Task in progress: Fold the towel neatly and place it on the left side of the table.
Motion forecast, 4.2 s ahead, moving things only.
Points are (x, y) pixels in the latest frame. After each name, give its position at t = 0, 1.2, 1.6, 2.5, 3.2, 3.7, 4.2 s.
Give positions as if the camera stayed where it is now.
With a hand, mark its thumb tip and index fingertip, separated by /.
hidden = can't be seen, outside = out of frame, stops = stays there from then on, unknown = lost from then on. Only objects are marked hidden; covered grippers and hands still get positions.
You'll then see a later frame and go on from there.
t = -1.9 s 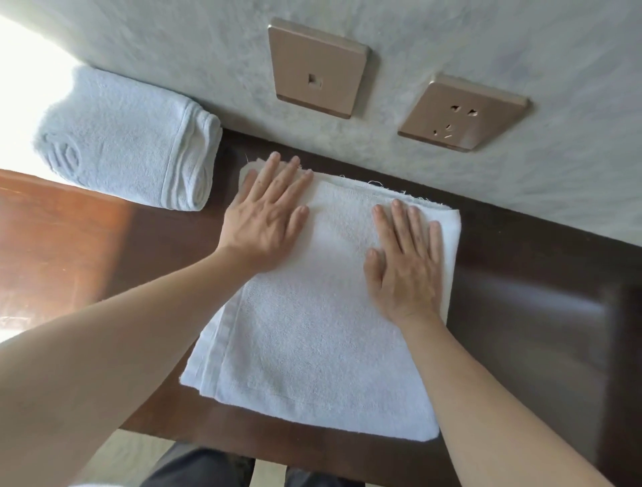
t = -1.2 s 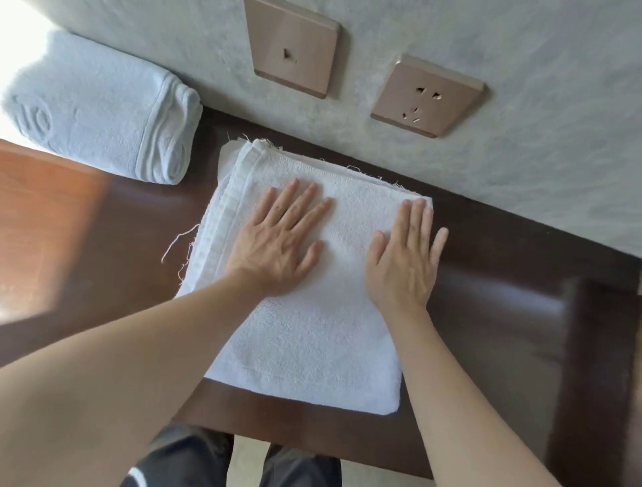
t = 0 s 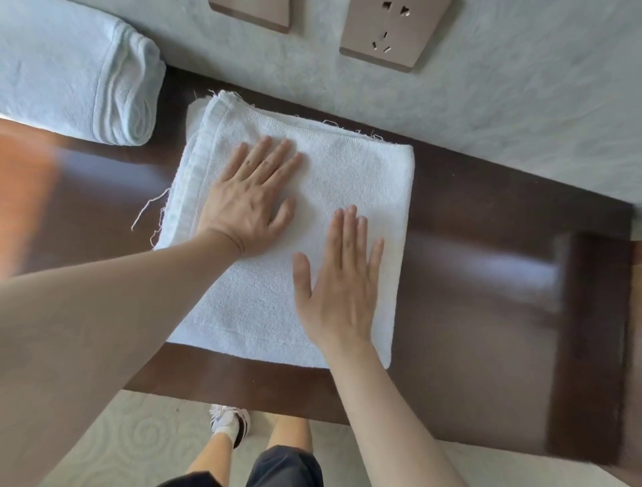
white frayed folded towel: (293, 236) (293, 236) (283, 242) (291, 202) (295, 166) (297, 172) (294, 174)
left hand: (291, 194)/(297, 151) (225, 351)/(225, 292) (189, 338)/(196, 296) (259, 205)/(242, 206) (307, 130)/(305, 109) (247, 116)/(247, 91) (243, 111)/(168, 117)
right hand: (305, 251)/(346, 215) (299, 351)/(335, 305) (298, 366)/(340, 314) (317, 232)/(359, 236) (339, 119)/(350, 110) (348, 144)/(364, 113) (395, 144)/(421, 165)

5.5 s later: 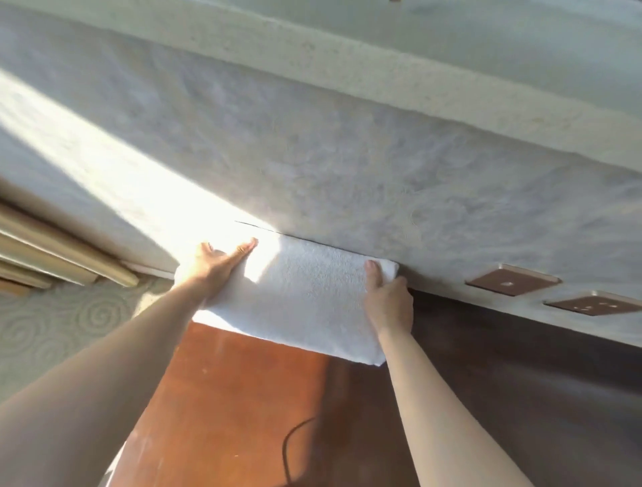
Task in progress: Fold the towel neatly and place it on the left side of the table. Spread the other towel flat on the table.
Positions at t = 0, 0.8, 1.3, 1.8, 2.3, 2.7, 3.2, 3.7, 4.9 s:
white frayed folded towel: (296, 293) (290, 289) (295, 276) stops
left hand: (255, 238)/(223, 259) (303, 284)/(302, 259) (274, 282)/(265, 239) (265, 280)/(266, 244) (314, 322)/(317, 272) outside/(629, 422) unknown
right hand: (375, 260)/(387, 284) (303, 280)/(321, 257) (331, 303)/(361, 266) (337, 302)/(357, 268) (417, 363)/(443, 337) outside unknown

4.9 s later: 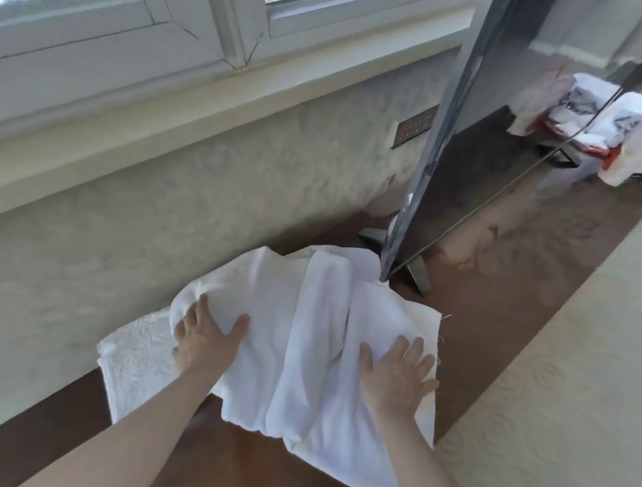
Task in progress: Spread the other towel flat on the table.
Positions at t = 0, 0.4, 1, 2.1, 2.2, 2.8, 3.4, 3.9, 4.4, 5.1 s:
white terry hand towel: (311, 351) (311, 347) (203, 477) outside outside (79, 486) outside outside outside outside
left hand: (243, 315)/(198, 296) (228, 316)/(220, 304) (150, 484)/(150, 467) outside outside (24, 367)/(35, 357) outside outside outside outside
right hand: (367, 346)/(398, 347) (385, 348)/(388, 348) (204, 438)/(217, 444) outside outside (217, 411)/(215, 412) outside outside outside outside

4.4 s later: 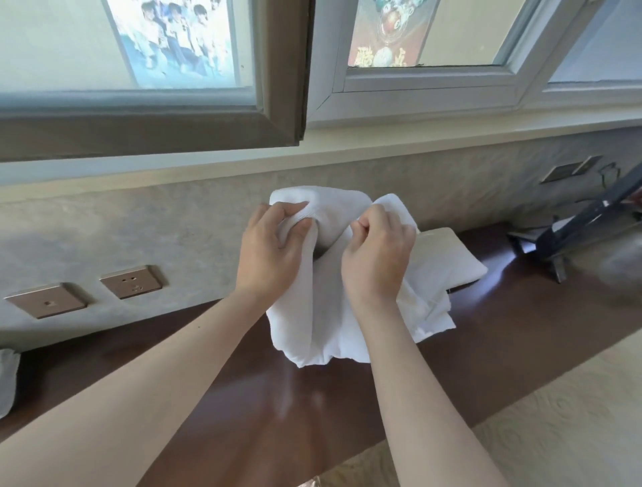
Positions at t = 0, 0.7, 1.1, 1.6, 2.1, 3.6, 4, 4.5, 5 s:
white terry hand towel: (336, 281) (166, 392) (158, 415) (141, 417) (162, 403) (152, 413) (204, 389) (218, 392) (218, 392)
thin white cloth towel: (426, 306) (361, 324) (336, 334) (359, 323) (384, 302) (398, 289) stops
left hand: (302, 221)/(304, 207) (71, 366)/(68, 351) (40, 442)/(19, 415) (248, 416)/(230, 359) (300, 379)/(280, 328) (182, 457)/(165, 404) (236, 431)/(240, 397) (267, 372)/(257, 343) (265, 374)/(257, 342)
right hand: (366, 226)/(362, 231) (221, 341)/(218, 347) (246, 348)/(254, 343) (281, 373)/(278, 359) (323, 323)/(318, 321) (247, 374)/(260, 372) (311, 360)/(329, 329) (285, 381)/(297, 349) (289, 379)/(296, 345)

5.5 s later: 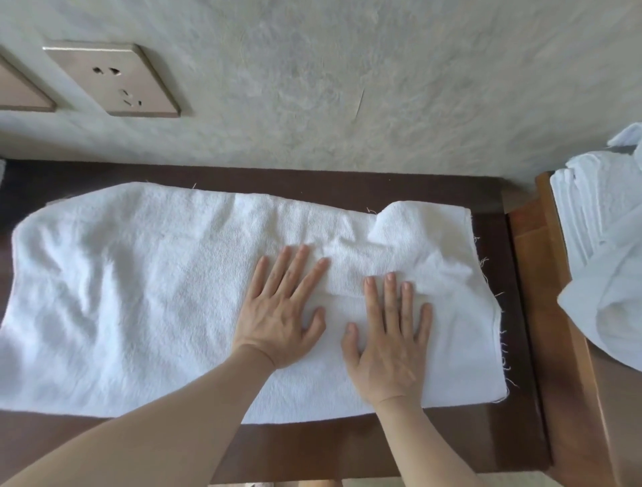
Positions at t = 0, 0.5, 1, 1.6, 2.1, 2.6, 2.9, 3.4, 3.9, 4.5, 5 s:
white terry hand towel: (246, 306) (246, 306) (246, 306) (248, 304) (250, 301) (251, 305) (279, 297) stops
left hand: (318, 307)/(320, 256) (318, 305)/(318, 256) (317, 306)/(318, 256) (320, 301)/(319, 258) (316, 299)/(320, 259) (315, 299)/(319, 259) (314, 299)/(319, 262) (399, 285)/(399, 243) (431, 253)/(419, 207) (366, 269)/(358, 228) (365, 270)/(361, 229)
right hand: (353, 323)/(378, 279) (353, 323)/(378, 279) (377, 261)/(389, 242) (370, 209)/(398, 220) (375, 227)/(411, 224) (399, 198)/(419, 194) (407, 271)/(440, 240) (417, 305)/(445, 273) (433, 293)/(454, 260) (402, 237)/(416, 202) (413, 252)/(423, 216)

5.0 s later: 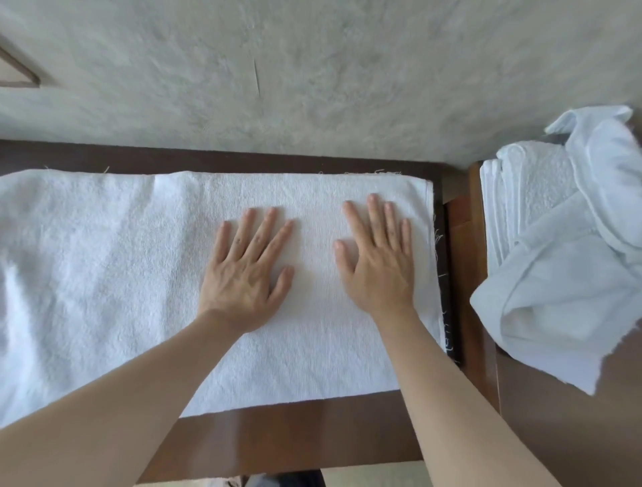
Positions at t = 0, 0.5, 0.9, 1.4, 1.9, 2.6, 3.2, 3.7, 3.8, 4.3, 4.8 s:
white terry hand towel: (201, 286) (201, 286) (201, 286) (201, 286) (201, 286) (201, 286) (201, 286) (188, 297) (178, 298) (190, 297) (183, 298)
left hand: (289, 264)/(285, 219) (290, 325)/(286, 274) (293, 324)/(285, 272) (292, 324)/(286, 272) (272, 315)/(268, 269) (88, 270)/(84, 224) outside outside outside outside outside
right hand: (341, 244)/(354, 205) (356, 314)/(376, 275) (322, 320)/(340, 277) (362, 318)/(384, 280) (299, 289)/(312, 252) (106, 274)/(132, 231) (118, 276)/(132, 230) stops

